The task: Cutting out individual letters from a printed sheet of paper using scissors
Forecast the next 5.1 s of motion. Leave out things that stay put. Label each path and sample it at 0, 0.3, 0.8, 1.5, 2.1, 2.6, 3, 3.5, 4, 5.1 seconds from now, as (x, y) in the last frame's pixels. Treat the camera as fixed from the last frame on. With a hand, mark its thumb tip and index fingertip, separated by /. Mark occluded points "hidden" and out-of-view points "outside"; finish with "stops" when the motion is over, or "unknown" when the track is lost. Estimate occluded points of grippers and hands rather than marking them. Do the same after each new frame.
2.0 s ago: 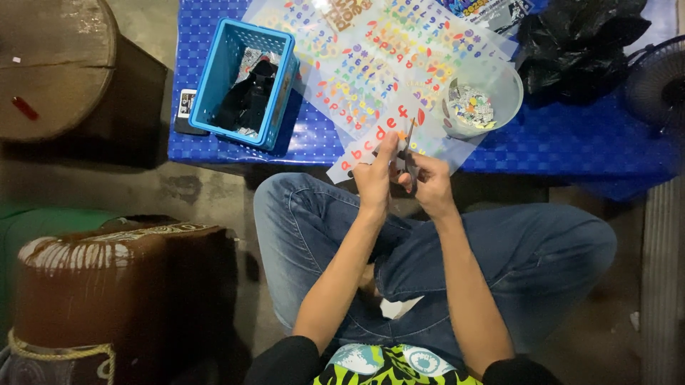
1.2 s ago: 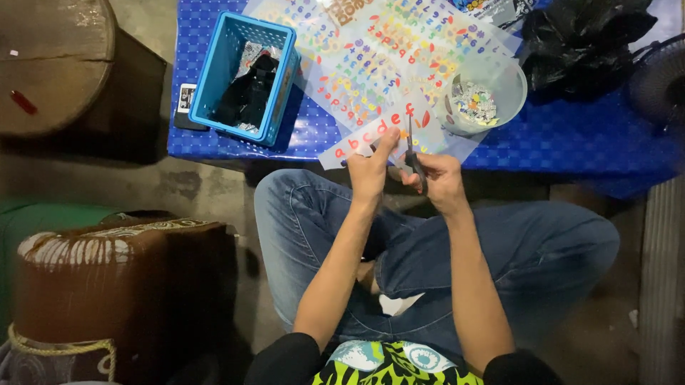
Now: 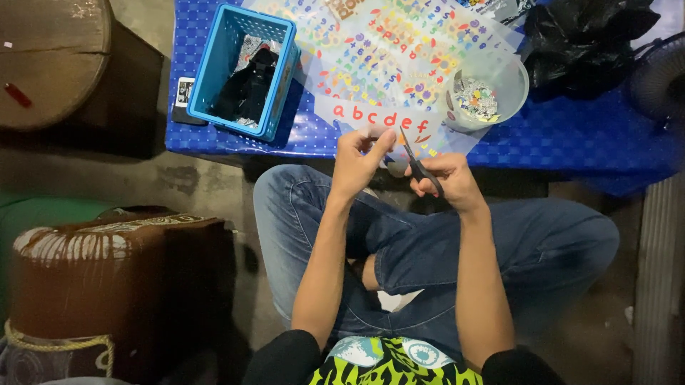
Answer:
translucent sheet with red abcdef letters: (385, 130) (387, 130) (387, 130) (388, 132) (392, 136) (392, 135) (398, 131) (404, 130) stops
left hand: (396, 134)/(395, 144) (393, 135)/(396, 142) (393, 137)/(396, 141) (396, 139)/(398, 142) (397, 144)/(398, 146) (397, 144)/(399, 148) (408, 138)/(406, 141) (407, 134)/(399, 149) (411, 134)/(399, 153) (413, 129)/(394, 156)
right hand: (416, 184)/(409, 177) (414, 188)/(409, 180) (413, 188)/(411, 183) (414, 192)/(414, 188) (414, 194)/(416, 196) (412, 195)/(412, 193) (420, 186)/(406, 186) (417, 185)/(412, 183) stops

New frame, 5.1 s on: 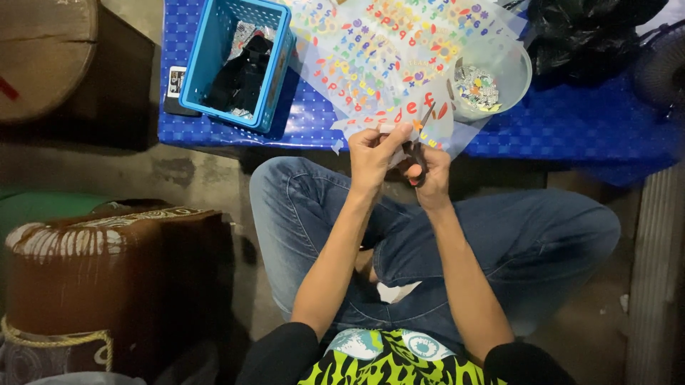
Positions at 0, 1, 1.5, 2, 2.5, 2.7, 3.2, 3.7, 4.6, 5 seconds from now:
black-handled scissors: (417, 147) (418, 144) (411, 146) (412, 145) (413, 160) (412, 162) (412, 148) (452, 130) (455, 140) (400, 164)
translucent sheet with red abcdef letters: (404, 121) (400, 120) (390, 116) (390, 116) (388, 123) (390, 126) (400, 106) (406, 131) (409, 123) (402, 121)
left hand: (411, 119)/(392, 147) (404, 125)/(399, 142) (398, 117)/(402, 134) (398, 119)/(398, 134) (394, 134)/(391, 143) (393, 138)/(391, 141) (391, 122)/(381, 94) (379, 124)/(386, 128) (402, 119)/(401, 119) (383, 113)/(383, 111)
right hand: (413, 171)/(409, 176) (411, 170)/(416, 175) (398, 176)/(400, 162) (401, 169)/(398, 161) (414, 184)/(408, 177) (415, 185)/(409, 180) (405, 172)/(401, 161) (457, 139)/(436, 120) (420, 133)/(444, 124) (383, 181)/(394, 177)

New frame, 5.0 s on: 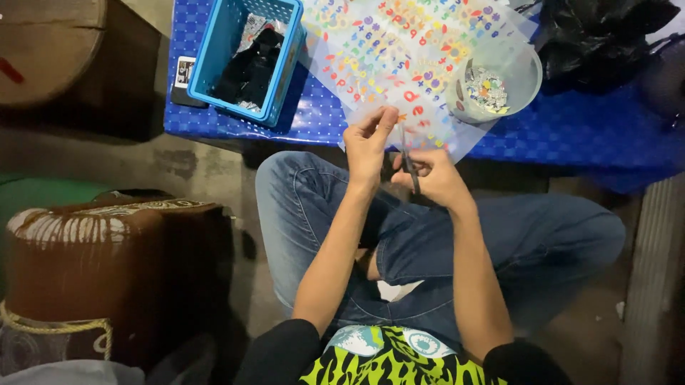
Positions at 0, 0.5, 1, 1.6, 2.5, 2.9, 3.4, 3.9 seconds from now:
black-handled scissors: (408, 163) (422, 151) (423, 152) stops
left hand: (394, 111)/(393, 109) (414, 121)/(410, 118) (417, 122)/(409, 116) (410, 118)/(409, 119) (408, 121)/(408, 130) (409, 122)/(412, 129) (410, 126)/(411, 139) (411, 131)/(414, 137)
right hand: (390, 180)/(401, 176) (400, 170)/(410, 172) (408, 173)/(410, 172) (408, 171)/(414, 178) (410, 182)/(419, 180) (409, 176)/(418, 176) (411, 181)/(416, 178) (415, 180)/(416, 174)

